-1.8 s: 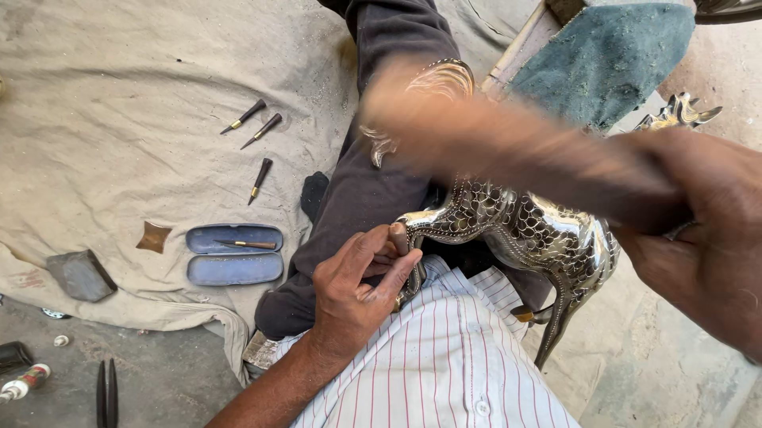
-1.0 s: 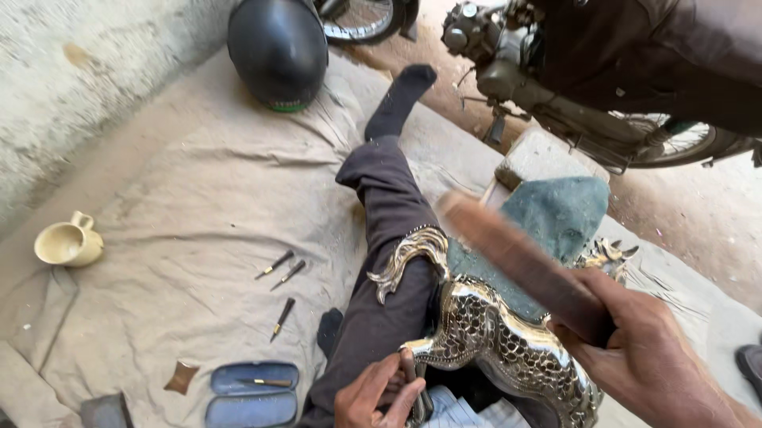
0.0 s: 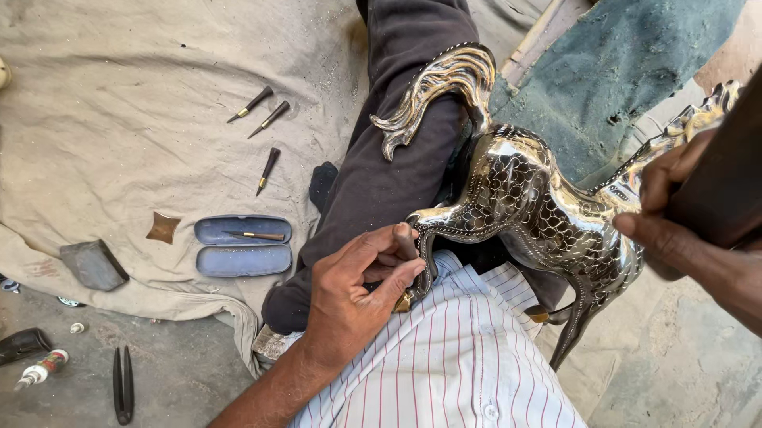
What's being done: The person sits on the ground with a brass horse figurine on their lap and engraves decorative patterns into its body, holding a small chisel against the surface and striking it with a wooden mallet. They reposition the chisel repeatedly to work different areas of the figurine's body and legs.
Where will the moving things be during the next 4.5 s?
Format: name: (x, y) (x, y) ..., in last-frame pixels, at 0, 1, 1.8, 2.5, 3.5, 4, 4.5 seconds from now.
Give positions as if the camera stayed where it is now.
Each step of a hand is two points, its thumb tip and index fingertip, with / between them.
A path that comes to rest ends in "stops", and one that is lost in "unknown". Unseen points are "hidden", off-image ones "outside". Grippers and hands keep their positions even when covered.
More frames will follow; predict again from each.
brass horse figurine: (554, 220) (554, 220) (554, 220) (554, 220) (554, 220) (569, 230) (589, 211)
wooden mallet stick: (720, 178) (536, 226) (568, 246) (567, 260) (585, 280) (606, 318) (590, 296)
small metal chisel: (406, 244) (424, 251) (437, 253) (440, 262) (432, 294) (410, 229) (516, 116)
left hand: (417, 265)/(409, 227) (433, 273)/(421, 233) (436, 278)/(429, 238) (438, 287)/(436, 248) (429, 305)/(429, 282) (412, 245)/(409, 233) (517, 141)/(503, 134)
right hand: (619, 225)/(647, 217) (653, 265)/(619, 208) (657, 282)/(636, 231) (678, 304)/(644, 249) (659, 309)/(657, 272) (557, 363)/(578, 339) (535, 340)/(557, 320)

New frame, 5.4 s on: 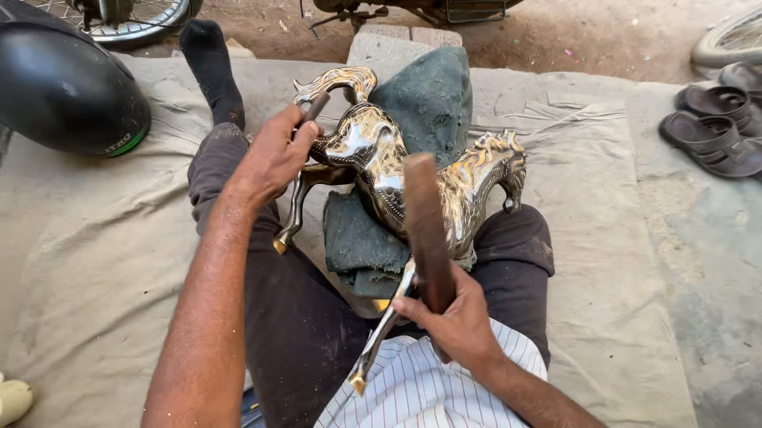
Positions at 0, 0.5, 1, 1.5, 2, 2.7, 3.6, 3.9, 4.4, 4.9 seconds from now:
brass horse figurine: (391, 178) (395, 195) (395, 195) (392, 140) stops
wooden mallet stick: (429, 244) (545, 273) (512, 278) (528, 274) (622, 237) (647, 250) (548, 229) (554, 234) (647, 200) (651, 208)
small metal chisel: (311, 111) (333, 85) (305, 93) (406, 186) (473, 220) (489, 223) (458, 345) (381, 199) (471, 184) (471, 181)
left hand: (315, 124)/(314, 128) (330, 99)/(320, 106) (305, 106)/(302, 115) (411, 208)/(408, 180) (469, 244)/(479, 208) (474, 248)/(494, 210) (453, 337)/(451, 316) (400, 221)/(391, 200) (460, 202)/(489, 175) (450, 193)/(488, 165)
right hand: (400, 301)/(418, 279) (507, 284)/(516, 280) (487, 289)/(491, 280) (500, 287)/(509, 274) (561, 311)/(569, 280) (599, 250)/(633, 230) (504, 289)/(513, 256) (512, 294)/(520, 259) (589, 282)/(600, 244) (623, 265)/(646, 242)

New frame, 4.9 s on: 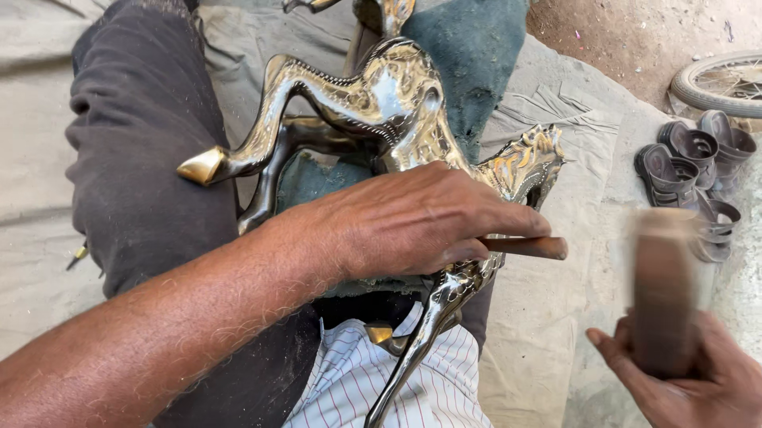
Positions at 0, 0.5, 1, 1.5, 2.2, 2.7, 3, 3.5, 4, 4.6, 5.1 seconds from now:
wooden mallet stick: (663, 297) (664, 316) (727, 296) (705, 291) (743, 310) (742, 340) (724, 338) (623, 285) (661, 300) (552, 357) (530, 343)
small metal chisel: (522, 246) (522, 249) (511, 243) (504, 240) (506, 236) (510, 232) (515, 230) (517, 232) (517, 234) (402, 78) (444, 128)
left hand: (484, 248)/(555, 237) (478, 262)/(527, 235) (485, 251)/(536, 230) (480, 251)/(541, 237) (483, 253)/(530, 233) (492, 224)/(526, 224) (497, 225)/(517, 223) (484, 239)/(514, 217) (502, 220)/(520, 221) (395, 137)/(420, 41) (436, 165)/(464, 113)
right hand: (609, 344)/(643, 330) (645, 341)/(675, 331) (659, 315)/(686, 324) (667, 313)/(691, 308) (649, 327)/(677, 321) (638, 313)/(663, 326) (638, 314)/(648, 328) (592, 324)/(628, 312) (591, 319)/(614, 316) (500, 342)/(520, 328) (449, 349)/(460, 333)

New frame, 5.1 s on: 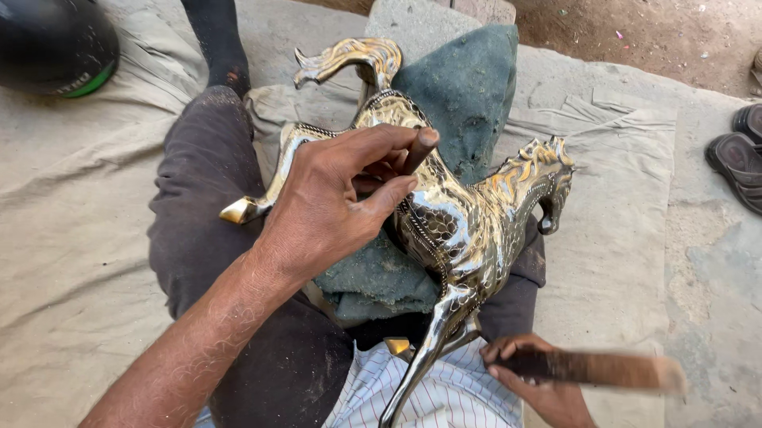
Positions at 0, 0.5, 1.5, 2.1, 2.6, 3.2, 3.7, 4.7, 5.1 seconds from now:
wooden mallet stick: (586, 367) (676, 323) (639, 225) (744, 188) outside outside outside (699, 203) (670, 225)
small metal chisel: (416, 155) (473, 222) (486, 236) (482, 233) (471, 225) (471, 221) (469, 234) (487, 262) (491, 263)
left hand: (415, 187)/(430, 139) (463, 259)/(474, 203) (472, 263)/(487, 217) (473, 269)/(487, 214) (469, 263)/(481, 200) (466, 263)/(475, 206) (469, 275)/(473, 220) (479, 291)/(486, 243) (482, 292)/(494, 243)
right hand: (494, 375)/(504, 357) (583, 349)/(607, 310) (702, 263)/(693, 227) (716, 256)/(716, 219) (756, 218)/outside (748, 216)/(742, 180) (729, 233)/(742, 234) (729, 257)/(730, 237) (723, 261)/(734, 236)

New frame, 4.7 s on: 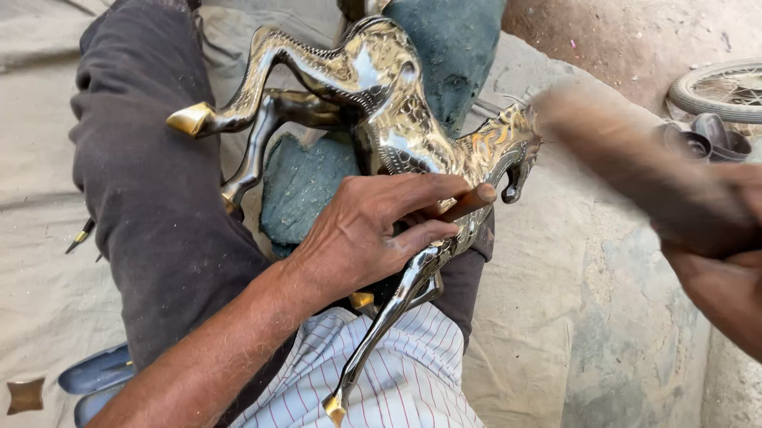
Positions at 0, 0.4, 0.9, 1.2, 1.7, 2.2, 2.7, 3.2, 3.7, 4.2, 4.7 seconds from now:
wooden mallet stick: (643, 176) (614, 196) (690, 167) (682, 242) (694, 239) (630, 295) (576, 255) (626, 229) (626, 311) (643, 298) (669, 290)
small metal chisel: (467, 204) (470, 206) (481, 203) (491, 212) (485, 214) (369, 137) (479, 208) (483, 215) (458, 170) (526, 246) (522, 247)
left hand: (454, 235)/(468, 184) (458, 235)/(476, 185) (462, 240)/(490, 183) (470, 241)/(504, 192) (464, 247)/(501, 198) (384, 186)/(377, 130) (456, 245)/(494, 192) (461, 246)/(493, 199) (448, 213)/(467, 146) (499, 268)/(532, 236) (490, 267)/(522, 234)
right hand: (659, 225)/(663, 207) (652, 230)/(665, 208) (646, 235)/(666, 206) (628, 229)/(649, 231) (628, 226)/(652, 205) (540, 291)/(564, 282) (496, 297)/(511, 277) (633, 246)/(663, 236) (527, 309)/(561, 295) (549, 310)/(573, 294) (604, 298)/(617, 291)

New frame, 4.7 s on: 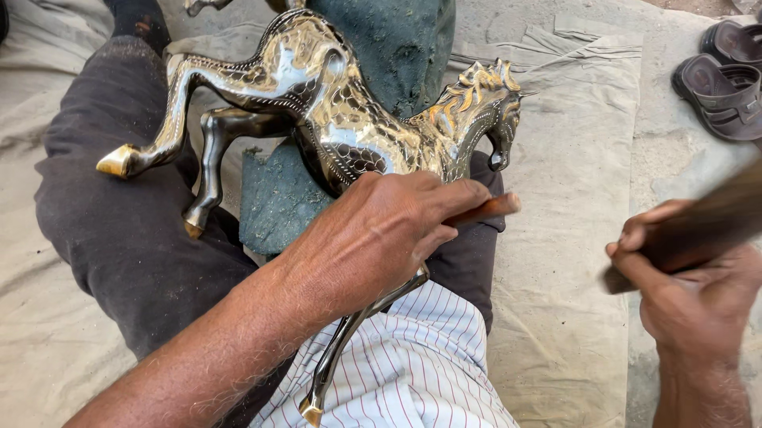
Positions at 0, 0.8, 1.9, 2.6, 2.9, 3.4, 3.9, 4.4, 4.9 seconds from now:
wooden mallet stick: (697, 228) (705, 174) (604, 201) (608, 203) (595, 178) (672, 151) (683, 206) (651, 165) (578, 184)
small metal chisel: (485, 210) (465, 195) (462, 198) (457, 205) (450, 205) (439, 211) (430, 215) (430, 218) (427, 223)
left hand: (453, 238)/(483, 195) (447, 231)/(467, 179) (441, 233)/(462, 185) (433, 239)/(456, 193) (428, 246)/(439, 199) (419, 249)/(441, 192) (420, 253)/(437, 192) (414, 255)/(428, 197) (413, 258)/(431, 197)
right hand: (620, 250)/(631, 239) (616, 237)/(632, 209) (593, 242)/(595, 212) (591, 240)/(602, 213) (594, 238)/(599, 210) (596, 234)/(611, 216) (597, 235)/(606, 216) (588, 235)/(602, 206) (596, 234)/(596, 209)

